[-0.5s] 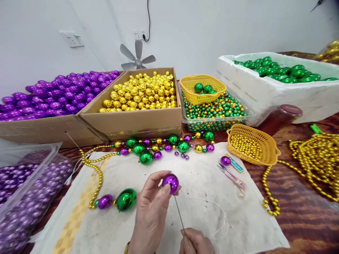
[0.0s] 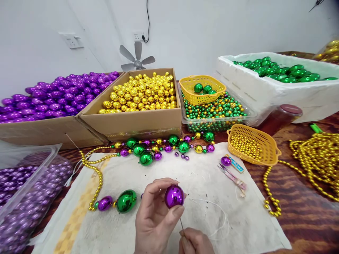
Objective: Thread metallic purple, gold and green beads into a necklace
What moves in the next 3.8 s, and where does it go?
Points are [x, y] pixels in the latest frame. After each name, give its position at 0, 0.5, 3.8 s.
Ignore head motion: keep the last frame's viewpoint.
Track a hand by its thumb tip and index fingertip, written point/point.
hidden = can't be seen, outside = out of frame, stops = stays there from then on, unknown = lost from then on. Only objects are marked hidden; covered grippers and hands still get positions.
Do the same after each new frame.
long beading needle: hidden [177, 183] [198, 194]
round metallic purple bead: [174, 197] [182, 198] [202, 203]
white thread: hidden [223, 212] [215, 205]
left hand: [178, 202]/[170, 184] [186, 201]/[181, 186] [192, 172]/[194, 168]

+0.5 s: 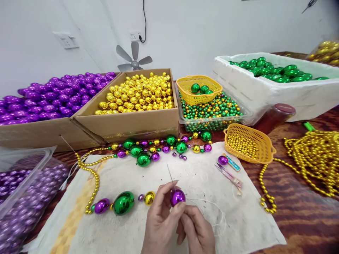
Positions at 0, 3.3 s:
long beading needle: [174, 183] [195, 194]
round metallic purple bead: [178, 198] [199, 203]
white thread: [219, 210] [211, 203]
left hand: [182, 201]/[177, 186] [188, 172]/[191, 168]
right hand: [183, 212]/[176, 217] [206, 217]/[203, 221]

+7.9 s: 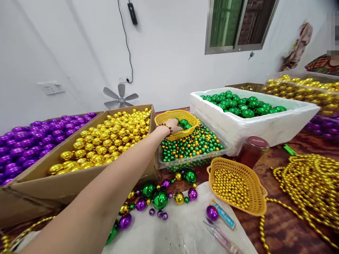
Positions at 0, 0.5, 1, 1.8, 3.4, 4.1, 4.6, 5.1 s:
large round green bead: hidden [178, 124] outside outside outside outside outside outside
left hand: [182, 129]/[178, 128] [181, 124]/[177, 121] outside/[178, 234] outside outside outside outside outside

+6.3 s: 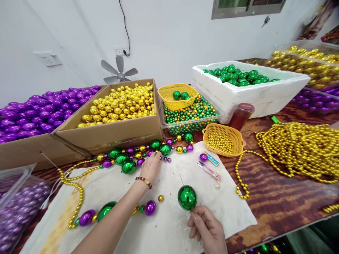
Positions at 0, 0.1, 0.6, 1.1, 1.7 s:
long beading needle: [183, 185] [182, 186] [178, 192] [177, 193] [180, 194]
large round green bead: [187, 198] [186, 198] [185, 205] [184, 207] [186, 205]
small purple bead: [161, 158] [161, 158] [164, 168] [166, 169] [169, 170]
left hand: [161, 161]/[163, 159] [162, 161]/[163, 159] [163, 167]/[168, 164] [164, 168]/[166, 166] [168, 169]/[169, 165]
right hand: [194, 212]/[191, 220] [193, 212]/[191, 220] [195, 221]/[194, 232] [195, 223]/[195, 235] [196, 219]/[196, 229]

